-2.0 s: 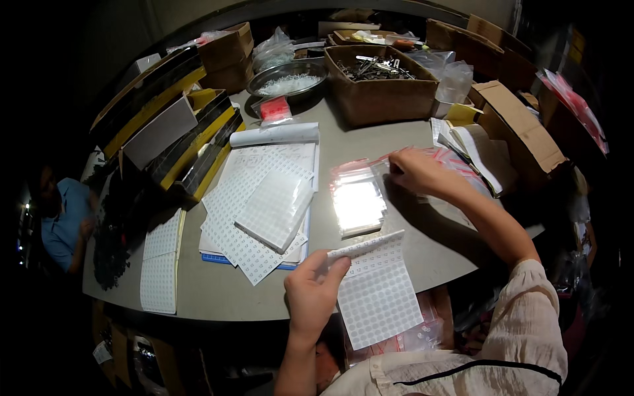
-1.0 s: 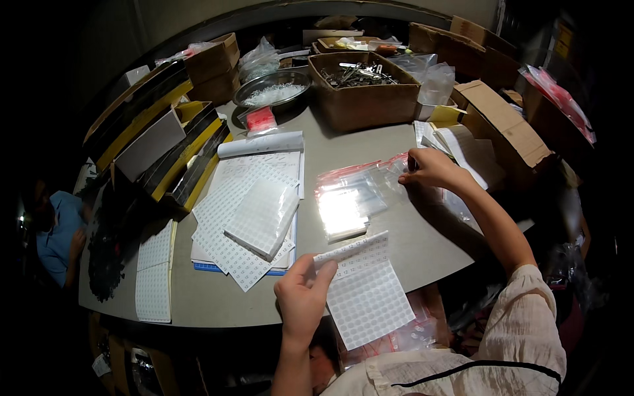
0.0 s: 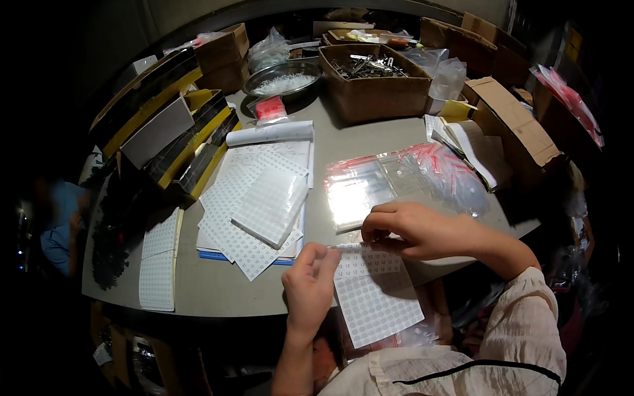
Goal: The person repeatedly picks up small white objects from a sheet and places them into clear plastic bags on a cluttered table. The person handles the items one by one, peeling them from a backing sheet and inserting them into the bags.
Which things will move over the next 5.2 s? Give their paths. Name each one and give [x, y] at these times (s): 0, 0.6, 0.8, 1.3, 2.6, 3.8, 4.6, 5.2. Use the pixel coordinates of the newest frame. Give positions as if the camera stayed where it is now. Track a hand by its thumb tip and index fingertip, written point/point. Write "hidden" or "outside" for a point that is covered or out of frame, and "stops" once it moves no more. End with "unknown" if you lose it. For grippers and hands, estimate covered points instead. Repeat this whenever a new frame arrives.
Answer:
clear zip bag with red strip: hidden hidden hidden hidden [387, 155] [382, 138] stops
clear zip bag with red strip: hidden hidden [380, 181] [403, 175] hidden hidden hidden hidden
right hand: [378, 247]/[372, 236] [385, 230]/[381, 222] [377, 177]/[378, 170] [414, 170]/[423, 162] [401, 168]/[397, 158] [404, 176]/[396, 163] [370, 250]/[363, 235] [398, 172]/[398, 167]

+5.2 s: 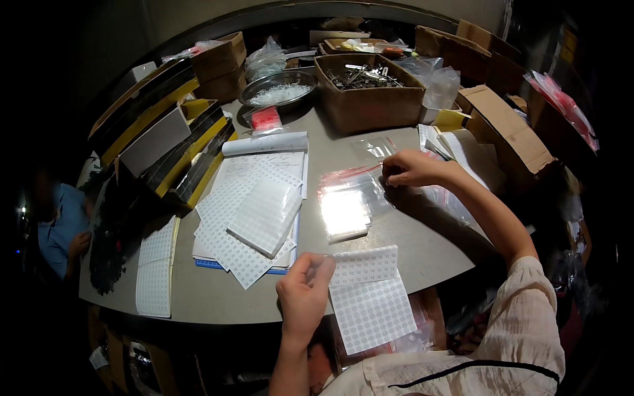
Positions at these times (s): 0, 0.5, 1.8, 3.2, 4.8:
white sheet of number stickers: [369, 298] [369, 299] [371, 299] [366, 310] [375, 307]
left hand: [328, 262]/[325, 266] [329, 261]/[327, 265] [331, 260]/[328, 260] [349, 274]/[350, 266] [335, 263]/[332, 261]
right hand: [389, 182]/[390, 177] [383, 184]/[392, 178] [388, 204]/[379, 182] [365, 245]/[363, 231] [360, 269]/[351, 262]

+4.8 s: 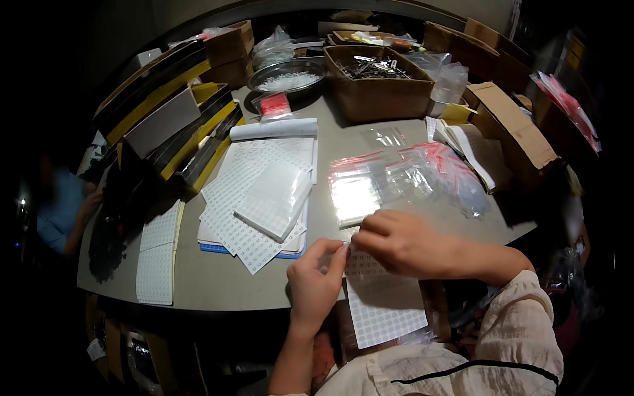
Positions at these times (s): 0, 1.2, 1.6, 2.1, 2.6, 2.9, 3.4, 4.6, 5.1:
white sheet of number stickers: [384, 294] [380, 290] [383, 289] [383, 293] [379, 292] [380, 289] [374, 273] [372, 298] [372, 292]
left hand: [344, 249]/[341, 247] [342, 249]/[338, 247] [342, 248]/[339, 245] [341, 247]/[341, 241] [340, 248]/[338, 244] [338, 246]/[337, 244] [331, 247]/[321, 235] [344, 257]/[342, 255] [341, 253]/[338, 252]
right hand: [369, 256]/[362, 247] [384, 172]/[385, 158] [395, 173]/[400, 165] [365, 244]/[356, 236] [410, 172]/[410, 167] [398, 167]/[397, 154] [385, 259]/[371, 211] [392, 240]/[387, 232] [406, 246]/[397, 244]

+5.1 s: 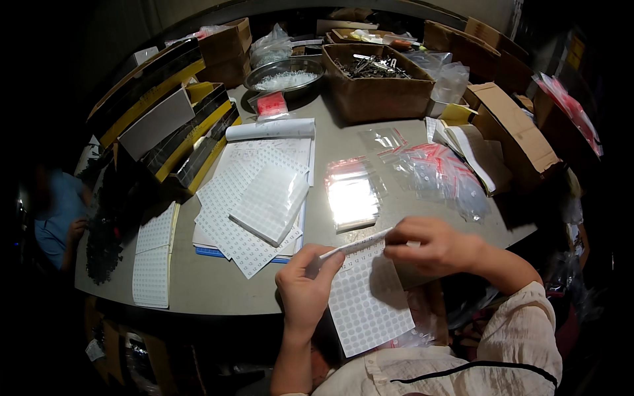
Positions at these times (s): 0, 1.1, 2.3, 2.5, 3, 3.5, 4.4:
white sheet of number stickers: [369, 296] [368, 292] [371, 282] [372, 282] [376, 282] [377, 292] [369, 297]
left hand: [338, 256]/[335, 255] [340, 254]/[335, 252] [334, 250]/[330, 241] [331, 248]/[328, 239] [331, 249]/[328, 244] [333, 253]/[330, 254] [331, 253]/[327, 257]
right hand: [404, 250]/[395, 248] [383, 181]/[383, 171] [397, 178]/[405, 150] [410, 178]/[415, 151] [410, 181]/[403, 165] [372, 242]/[367, 232] [396, 217]/[391, 208]

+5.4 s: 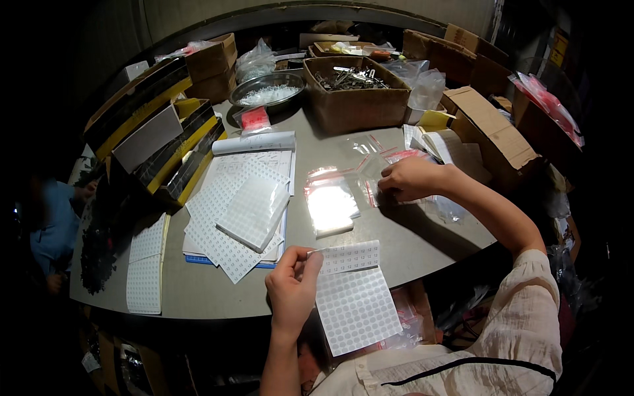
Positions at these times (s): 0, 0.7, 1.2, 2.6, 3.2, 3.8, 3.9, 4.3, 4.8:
right hand: [393, 194]/[391, 187] [385, 175]/[389, 170] [379, 188]/[373, 183] [387, 185]/[378, 173] [344, 249]/[340, 237] [353, 271]/[334, 261] [360, 272]/[338, 264] [348, 191]/[343, 185] [327, 146]/[326, 142]

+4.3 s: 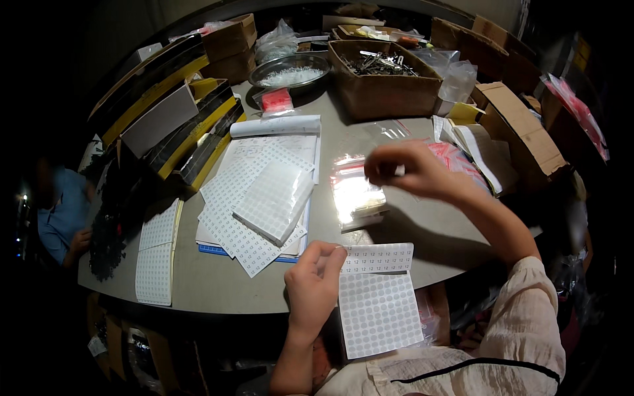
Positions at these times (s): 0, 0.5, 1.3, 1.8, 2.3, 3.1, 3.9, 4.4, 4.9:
white sheet of number stickers: [379, 299] [379, 299] [379, 297] [377, 291] [381, 298] [377, 294] [371, 328] [394, 322] [364, 327]
clear zip bag with red strip: hidden [352, 149] [354, 157] [361, 137] [370, 138] stops
clear zip bag with red strip: hidden hidden hidden hidden hidden [413, 204] [397, 253] [395, 258] [355, 269]
left hand: [340, 251]/[337, 255] [344, 252]/[341, 255] [346, 253]/[342, 254] [344, 252]/[341, 254] [343, 252]/[340, 255] [339, 249]/[340, 249] [322, 292]/[326, 290] [381, 290]/[385, 267] [332, 303]/[336, 295]
right hand: [376, 184]/[371, 177] [352, 133]/[351, 129] [357, 149]/[349, 139] [364, 139]/[364, 121] [362, 183]/[365, 174] [417, 203]/[438, 198] [391, 295]/[388, 273] [413, 236]/[404, 218] [405, 240]/[388, 225]

